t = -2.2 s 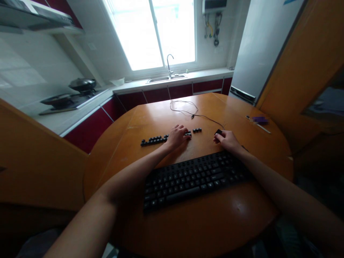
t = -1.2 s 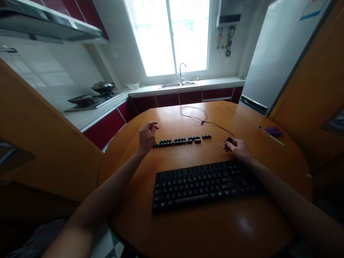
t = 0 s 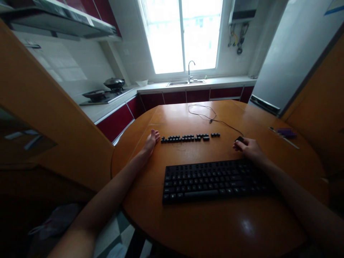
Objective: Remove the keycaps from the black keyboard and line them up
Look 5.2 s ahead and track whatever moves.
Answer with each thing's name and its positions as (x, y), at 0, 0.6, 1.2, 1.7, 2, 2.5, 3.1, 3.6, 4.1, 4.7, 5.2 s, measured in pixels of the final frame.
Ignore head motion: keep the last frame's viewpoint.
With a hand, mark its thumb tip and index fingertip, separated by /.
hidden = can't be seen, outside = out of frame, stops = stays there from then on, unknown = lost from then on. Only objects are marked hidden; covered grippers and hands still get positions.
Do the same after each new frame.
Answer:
left hand: (152, 130)/(159, 131) (154, 130)/(160, 132) (155, 130)/(162, 131) (158, 131)/(163, 132) (158, 131)/(164, 132) (159, 131)/(164, 132) (166, 136)/(168, 133) (170, 143)/(172, 139) (172, 142)/(173, 138) stops

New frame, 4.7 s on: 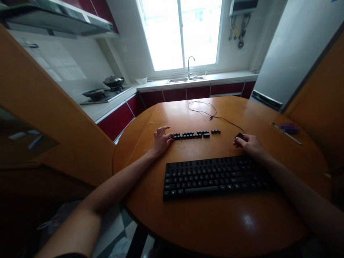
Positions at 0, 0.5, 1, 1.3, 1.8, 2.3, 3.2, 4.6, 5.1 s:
left hand: (172, 139)/(174, 136) (172, 138)/(174, 136) (173, 139)/(173, 136) (173, 139)/(173, 136) (174, 139)/(173, 136) (173, 138)/(172, 136) (174, 138)/(172, 136) (161, 131)/(165, 135) (160, 130)/(162, 130)

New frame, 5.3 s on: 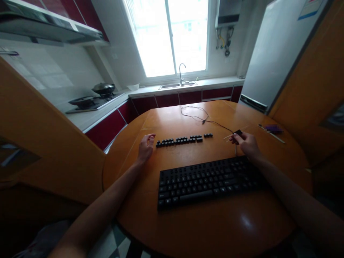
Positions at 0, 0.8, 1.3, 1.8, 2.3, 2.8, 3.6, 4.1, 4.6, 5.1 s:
black wire keycap puller: (238, 133) (245, 129) (241, 129) (211, 136) (204, 136) (208, 135) (208, 135) (213, 129) (221, 149) (217, 153)
left hand: (152, 136)/(155, 135) (195, 204)/(207, 170) (181, 198)/(197, 164) (201, 166)/(204, 167) (192, 160)/(195, 163) (191, 160)/(194, 163) stops
right hand: (231, 133)/(231, 137) (241, 127)/(237, 132) (236, 128)/(233, 133) (207, 139)/(207, 141) (200, 139)/(199, 142) (205, 137)/(205, 139) (205, 138)/(204, 139) (209, 131)/(209, 135) (221, 156)/(224, 160) (218, 157)/(222, 160)

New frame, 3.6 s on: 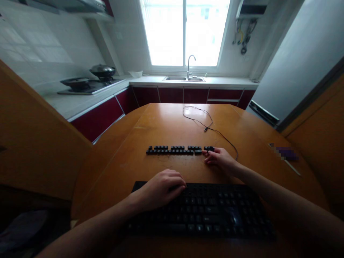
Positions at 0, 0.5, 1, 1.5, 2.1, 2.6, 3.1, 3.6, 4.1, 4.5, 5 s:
black wire keycap puller: (210, 150) (218, 146) (226, 178) (219, 180) (225, 166) (227, 166) (229, 162) (244, 153) (247, 153) (246, 153) (243, 152)
small black keycap: hidden hidden hidden hidden (218, 180) (218, 181) (215, 169) (206, 152) stops
left hand: (185, 188)/(187, 190) (185, 189)/(186, 191) (186, 186)/(187, 187) (186, 184)/(186, 186) (184, 184)/(186, 184) (218, 185)/(224, 179) (217, 173)/(215, 167) (207, 154)/(206, 150) (206, 153)/(203, 150) stops
right hand: (207, 153)/(205, 154) (213, 147)/(212, 152) (225, 187)/(227, 193) (220, 186)/(225, 192) (222, 169)/(220, 174) (222, 169)/(221, 174) (224, 164)/(224, 170) (237, 153)/(234, 160) (241, 153)/(236, 159) (240, 153)/(236, 160) (237, 153)/(234, 159)

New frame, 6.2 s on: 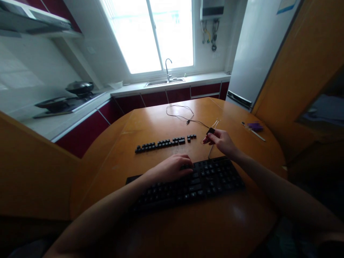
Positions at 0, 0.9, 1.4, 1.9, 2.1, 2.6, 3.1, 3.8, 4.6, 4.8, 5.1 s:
black wire keycap puller: (211, 132) (207, 158) (202, 156) (200, 153) (200, 147) (198, 147) (198, 148) (204, 141) (213, 132) stops
small black keycap: hidden hidden hidden (203, 164) (197, 161) (192, 159) (193, 160) (194, 161) (193, 166) (190, 163) (187, 143)
left hand: (193, 172)/(194, 171) (195, 168)/(196, 168) (195, 167)/(196, 169) (195, 168)/(196, 168) (195, 165)/(193, 161) (193, 162)/(191, 156) (194, 163)/(196, 160) (195, 165)/(196, 161) (194, 170)/(195, 167) (189, 164)/(190, 162) (187, 146)/(188, 145)
right hand: (206, 134)/(206, 138) (208, 164)/(211, 168) (204, 162)/(208, 166) (201, 158)/(205, 162) (198, 151)/(198, 155) (195, 151)/(194, 154) (195, 152)/(196, 157) (200, 144)/(200, 150) (209, 131)/(209, 137) stops

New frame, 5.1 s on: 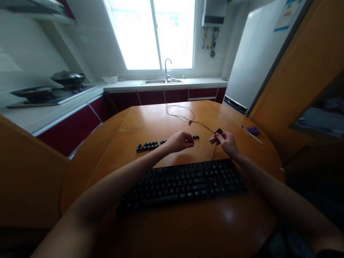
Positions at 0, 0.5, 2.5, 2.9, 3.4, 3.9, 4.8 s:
black wire keycap puller: (219, 132) (219, 132) (214, 157) (210, 150) (221, 133) (214, 138) (218, 136)
small black keycap: hidden hidden hidden (214, 161) (212, 141) (209, 144) (211, 144)
left hand: (192, 145)/(193, 145) (198, 141)/(198, 139) (204, 142)/(207, 143) (206, 144)/(209, 145) (210, 145)/(211, 141) (211, 148)/(209, 139) (211, 147)/(211, 142)
right hand: (214, 131)/(213, 137) (215, 132)/(214, 137) (216, 162)/(218, 164) (211, 155)/(213, 159) (216, 133)/(216, 138) (210, 140)/(209, 141) (213, 136)/(213, 141)

